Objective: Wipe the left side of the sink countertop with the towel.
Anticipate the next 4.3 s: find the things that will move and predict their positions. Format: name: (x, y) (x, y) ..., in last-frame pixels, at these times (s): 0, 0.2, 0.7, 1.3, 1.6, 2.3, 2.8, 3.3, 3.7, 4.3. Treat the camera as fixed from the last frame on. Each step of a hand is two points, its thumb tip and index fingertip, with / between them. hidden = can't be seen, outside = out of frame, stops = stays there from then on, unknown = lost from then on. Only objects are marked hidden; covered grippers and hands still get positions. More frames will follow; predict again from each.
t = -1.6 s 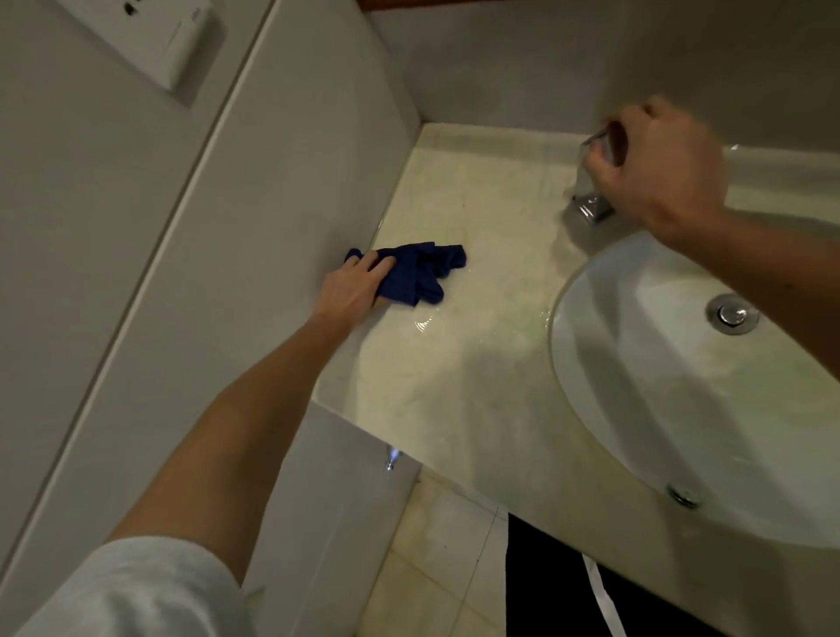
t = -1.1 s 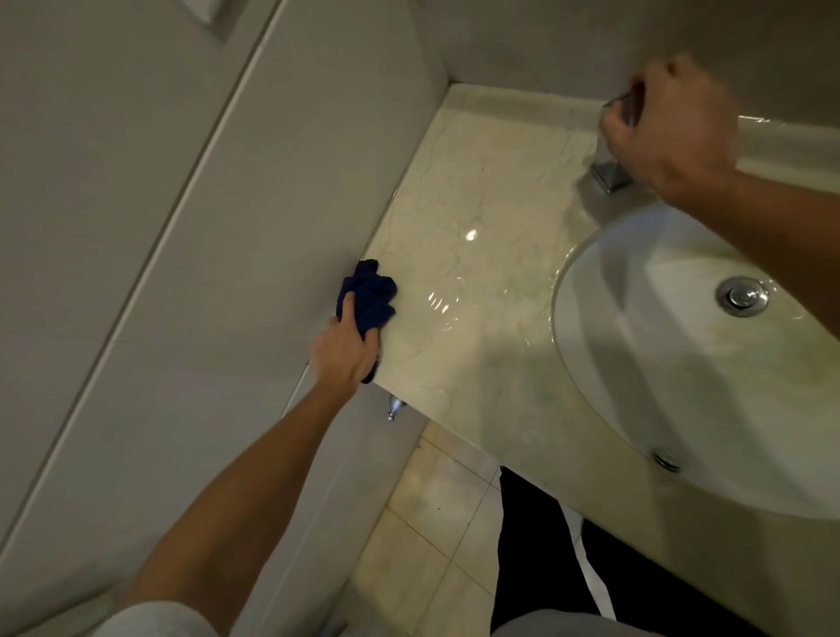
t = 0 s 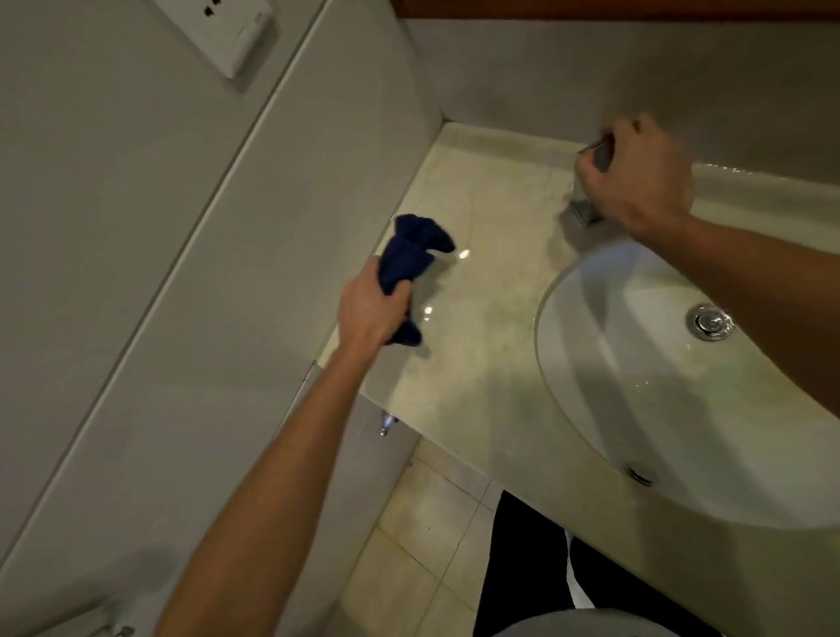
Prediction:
dark blue towel: (407, 267) (371, 252) (516, 268) (504, 241) (480, 128) (538, 206) (562, 266) (448, 195) (570, 285) (441, 301)
left hand: (403, 281)/(389, 272) (367, 265)/(353, 261) (519, 295)/(499, 282) (493, 246)/(493, 250) (467, 143)/(461, 133) (522, 216)/(528, 190) (548, 262)/(547, 260) (433, 211)/(424, 188) (548, 307)/(540, 285) (368, 285)/(360, 286)

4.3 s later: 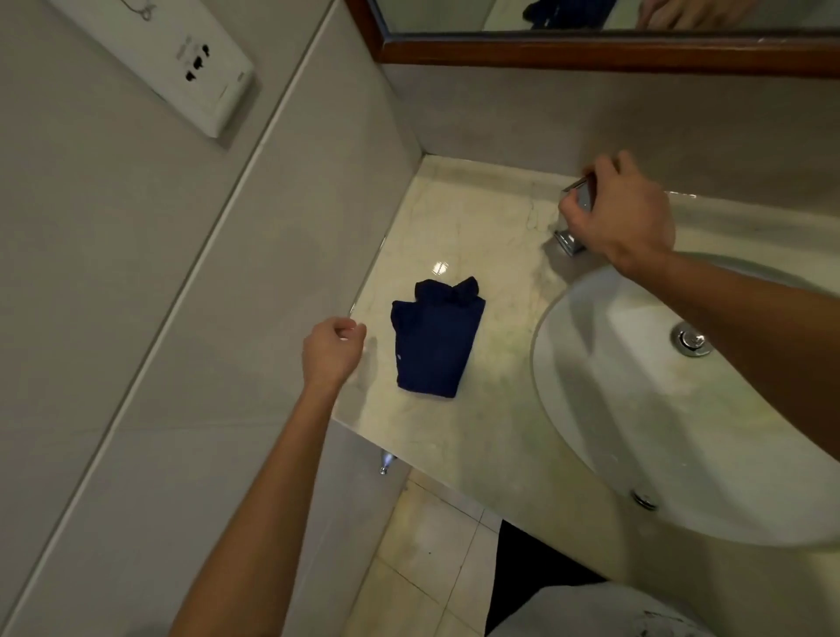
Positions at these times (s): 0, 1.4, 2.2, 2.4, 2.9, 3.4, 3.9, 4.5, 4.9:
dark blue towel: (436, 336) (446, 163) (454, 183) (437, 220) (366, 361) (405, 398) (583, 458) (446, 356) (490, 230)
left hand: (361, 326)/(353, 326) (447, 206)/(440, 174) (431, 210)/(436, 196) (412, 246)/(423, 233) (354, 390)/(357, 360) (423, 421)/(401, 416) (611, 507)/(583, 470) (445, 387)/(435, 367) (490, 253)/(478, 231)

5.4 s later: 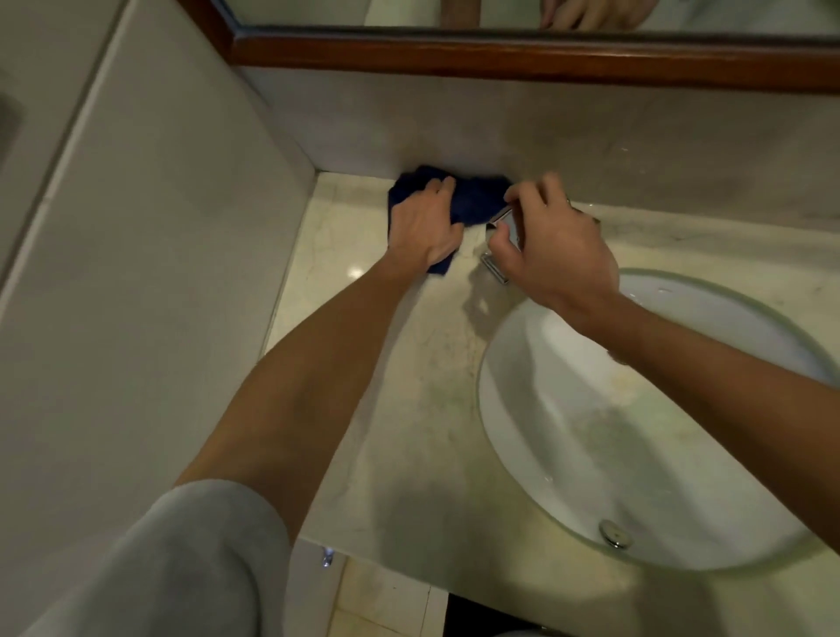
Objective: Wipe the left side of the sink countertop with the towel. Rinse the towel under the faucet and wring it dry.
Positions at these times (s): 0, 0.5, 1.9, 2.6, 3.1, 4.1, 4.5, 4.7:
dark blue towel: (444, 202) (430, 256) (503, 455) (557, 376) (566, 344) (645, 340) (644, 328) (626, 344)
left hand: (454, 218)/(443, 187) (461, 275)/(438, 249) (521, 480)/(515, 472) (560, 370)/(549, 353) (558, 359)/(569, 344) (602, 367)/(556, 345) (653, 353)/(626, 303) (599, 348)/(611, 334)
right hand: (502, 220)/(517, 200) (502, 220)/(518, 198) (506, 220)/(520, 203) (595, 210)/(595, 195) (584, 221)/(578, 208) (669, 281)/(658, 292) (653, 283)/(652, 274) (686, 283)/(677, 281)

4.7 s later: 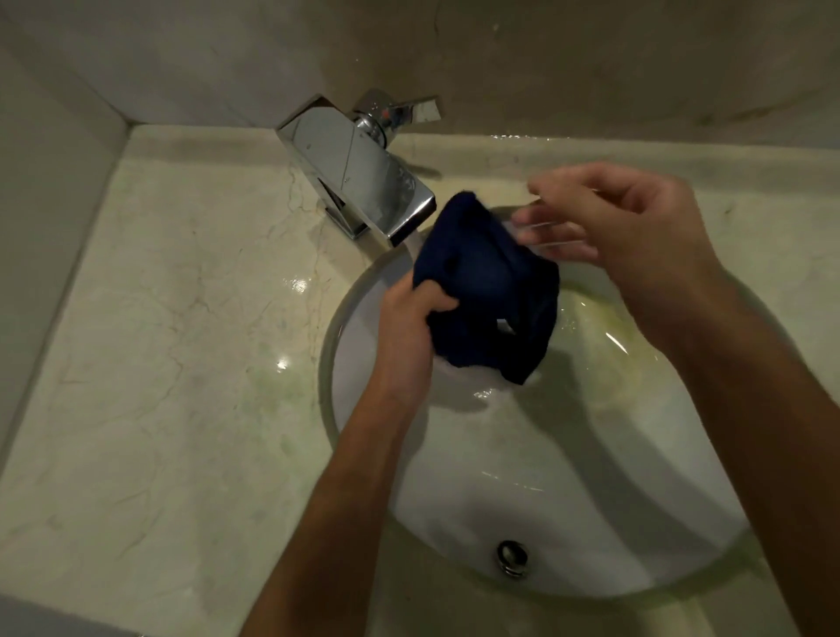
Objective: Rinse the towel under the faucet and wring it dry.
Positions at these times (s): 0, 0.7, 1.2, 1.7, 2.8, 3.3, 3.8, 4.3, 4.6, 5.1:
dark blue towel: (486, 289) (462, 306) (461, 305) (534, 318) (639, 318) (832, 343) outside outside outside outside
left hand: (453, 299)/(465, 278) (425, 272)/(428, 264) (431, 265)/(441, 254) (480, 325)/(517, 285) (562, 226)/(559, 222) (679, 305)/(713, 347) (671, 273)/(694, 358) (638, 225)/(690, 283) (595, 299)/(665, 300) (735, 302)/(789, 363)
right hand: (538, 185)/(529, 187) (489, 182)/(477, 169) (454, 166)/(434, 117) (540, 316)/(544, 289) (759, 209)/(677, 225) outside unknown

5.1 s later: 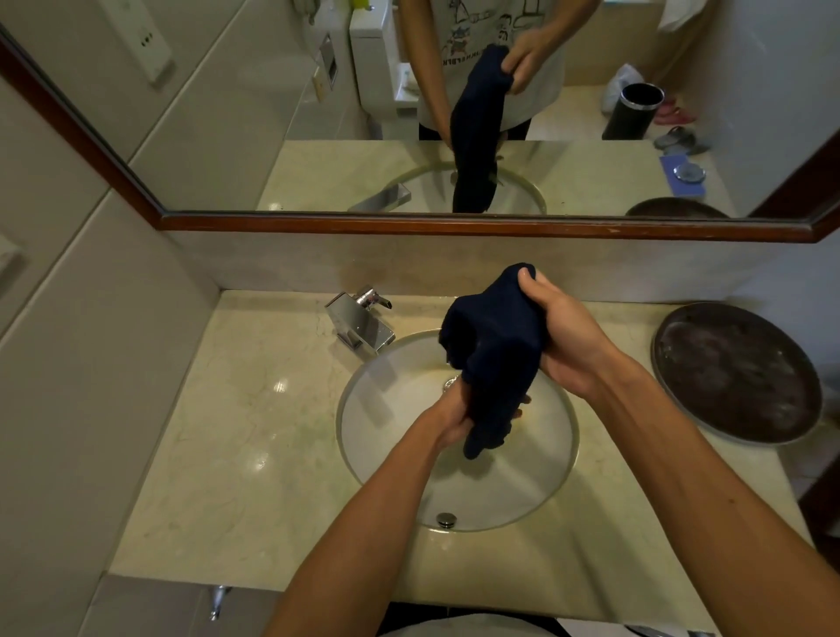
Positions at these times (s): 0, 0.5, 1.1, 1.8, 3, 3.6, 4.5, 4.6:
dark blue towel: (496, 351) (491, 353) (483, 379) (490, 400) (476, 383) (454, 368) stops
left hand: (493, 369)/(515, 389) (453, 341)/(472, 349) (455, 349)/(439, 343) (452, 358)/(446, 368) (447, 329)/(449, 340) (413, 314)/(410, 324) (404, 323)/(395, 316) (402, 319)/(400, 309)
right hand: (516, 270)/(497, 267) (537, 281)/(523, 292) (508, 346)/(514, 334) (514, 363)/(522, 355) (528, 364)/(518, 359) (517, 340)/(510, 348) (515, 329)/(514, 342) (516, 322)/(520, 330)

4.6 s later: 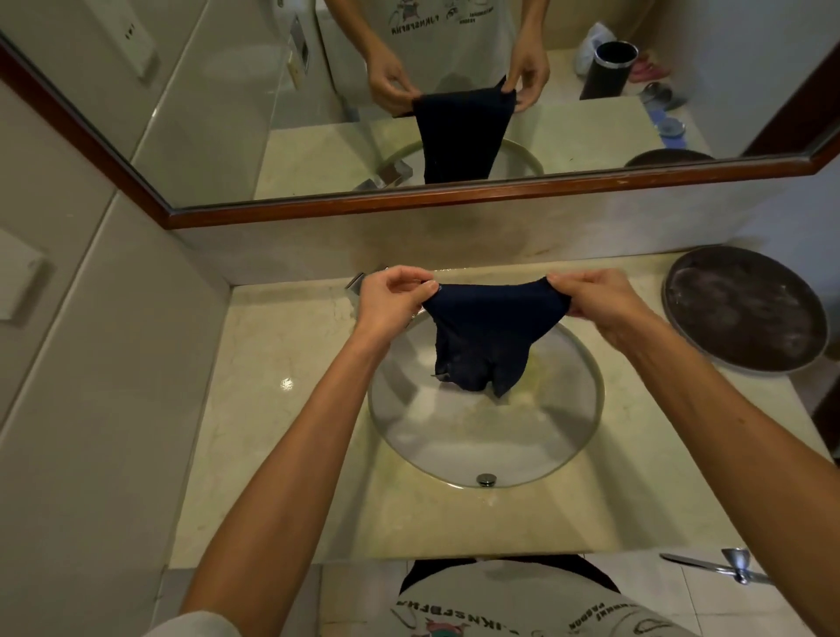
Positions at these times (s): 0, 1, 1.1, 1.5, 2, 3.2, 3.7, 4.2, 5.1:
dark blue towel: (487, 330) (547, 314) (542, 320) (517, 337) (507, 307) (497, 253) (523, 342) (511, 302) (504, 296)
left hand: (434, 287)/(431, 278) (467, 285)/(462, 267) (464, 289)/(467, 272) (470, 324)/(472, 309) (478, 283)/(477, 270) (504, 127)/(500, 126) (500, 388)/(505, 381) (548, 318)/(511, 302) (475, 268)/(480, 268)
right hand: (545, 277)/(547, 286) (583, 246)/(571, 216) (585, 251)/(567, 228) (564, 265)/(554, 268) (556, 233)/(543, 244) (477, 341)/(454, 364) (500, 342)/(477, 346) (501, 314)/(494, 314) (524, 240)/(514, 245)

